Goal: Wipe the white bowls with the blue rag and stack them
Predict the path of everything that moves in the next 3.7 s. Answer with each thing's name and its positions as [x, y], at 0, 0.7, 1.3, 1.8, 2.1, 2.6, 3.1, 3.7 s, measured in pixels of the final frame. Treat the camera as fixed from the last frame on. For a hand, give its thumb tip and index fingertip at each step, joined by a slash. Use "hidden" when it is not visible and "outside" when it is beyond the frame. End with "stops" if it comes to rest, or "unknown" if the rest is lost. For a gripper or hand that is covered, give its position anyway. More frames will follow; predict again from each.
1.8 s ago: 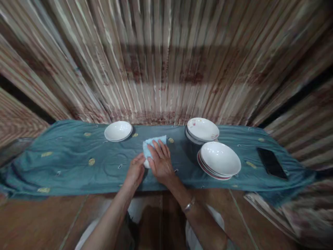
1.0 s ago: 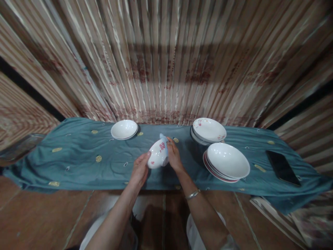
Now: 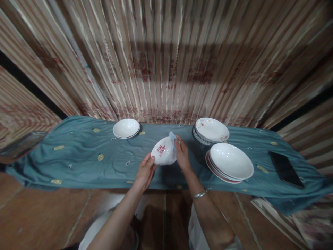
blue rag: [173, 144] [163, 143] [169, 148] [170, 143] [173, 141] [160, 143] [165, 141] [166, 145]
white bowl with red rim and motifs: [163, 151] [158, 157] [156, 154] [157, 153] [162, 153] [156, 156] [156, 154] [153, 154]
left hand: [157, 156]/[156, 153] [157, 153]/[156, 153] [150, 152]/[150, 153] [151, 152]/[154, 152] [155, 155]/[159, 155] [155, 151]/[152, 148] [153, 151]/[150, 150] [143, 151]/[143, 150]
right hand: [176, 140]/[173, 136] [165, 147]/[162, 138] [170, 145]/[166, 141] [172, 142]/[169, 139] [175, 141]/[172, 137] [165, 149]/[161, 139] [168, 145]/[165, 139] [168, 148]/[164, 145]

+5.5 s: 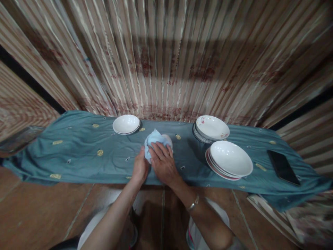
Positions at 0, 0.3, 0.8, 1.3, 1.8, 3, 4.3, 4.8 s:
blue rag: [153, 142] [157, 139] [166, 142] [170, 144] [166, 150] [153, 161] [164, 145] [161, 149]
white bowl with red rim and motifs: hidden [154, 154] [158, 151] [157, 149] [152, 150] [150, 146] [152, 147] [150, 148]
right hand: [151, 159]/[146, 149] [156, 152]/[153, 141] [169, 142]/[166, 135] [171, 141]/[167, 138] [167, 146]/[165, 145] [149, 176]/[152, 159] [166, 148]/[163, 140] [164, 153]/[160, 145]

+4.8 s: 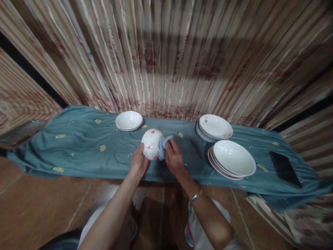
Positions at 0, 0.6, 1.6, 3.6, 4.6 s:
left hand: [144, 142]/[147, 140] [143, 143]/[146, 139] [145, 143]/[147, 139] [143, 140]/[147, 136] [158, 151]/[161, 155]
right hand: [167, 150]/[163, 142] [167, 152]/[163, 147] [166, 152]/[164, 145] [164, 145]/[160, 143] [169, 146]/[166, 150]

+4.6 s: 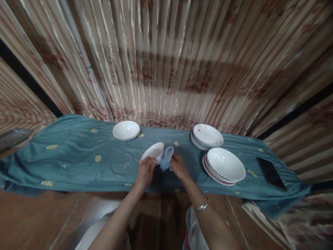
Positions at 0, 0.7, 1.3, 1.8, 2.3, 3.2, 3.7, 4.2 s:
blue rag: [166, 158] [171, 154] [154, 150] [146, 170] [178, 169] [233, 164] [249, 176] [247, 179]
white bowl with red rim and motifs: [153, 153] [160, 160] [158, 161] [160, 159] [161, 160] [209, 152] [230, 157] [227, 160]
left hand: [156, 160]/[158, 164] [163, 174]/[157, 158] [153, 170]/[147, 159] [144, 166]/[148, 164] [152, 169]/[147, 161] [199, 164]/[187, 150] [216, 162]/[212, 152] [213, 164]/[209, 155]
right hand: [166, 155]/[164, 159] [174, 153]/[172, 151] [157, 150]/[153, 150] [153, 172]/[142, 174] [182, 168]/[175, 169] [231, 159]/[224, 155] [251, 164]/[244, 164] [248, 166]/[242, 165]

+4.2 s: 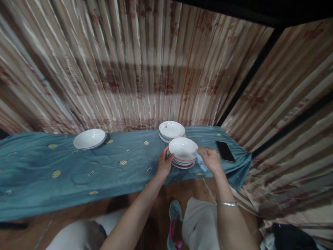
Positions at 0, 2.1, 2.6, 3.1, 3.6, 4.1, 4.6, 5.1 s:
blue rag: [200, 160] hidden hidden hidden [145, 159] [140, 152] [125, 160] [136, 150]
small white bowl: [89, 138] hidden [88, 150] [104, 153] [122, 156] [126, 156] stops
plain white shallow bowl: [91, 147] hidden [91, 162] [90, 152] stops

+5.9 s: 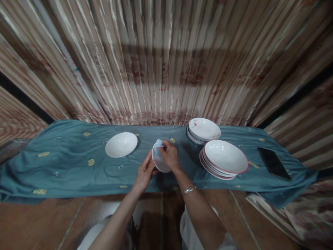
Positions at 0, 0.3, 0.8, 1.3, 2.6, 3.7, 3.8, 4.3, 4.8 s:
blue rag: [158, 149] [164, 150] [161, 164] [154, 148] [171, 155] [165, 158] [165, 159] [158, 167] [165, 157]
left hand: [157, 159]/[152, 149] [157, 160]/[152, 150] [156, 158]/[151, 149] [158, 161]/[153, 150] [154, 162]/[154, 159] [152, 162]/[150, 162] [152, 162]/[150, 162] [154, 162]/[151, 162] [154, 162]/[150, 158]
right hand: [158, 147]/[158, 144] [168, 150]/[165, 147] [162, 161]/[158, 163] [159, 150]/[151, 142] [174, 156]/[174, 156] [168, 159]/[169, 161] [168, 161]/[169, 163] [161, 168]/[162, 170] [168, 154]/[168, 147]

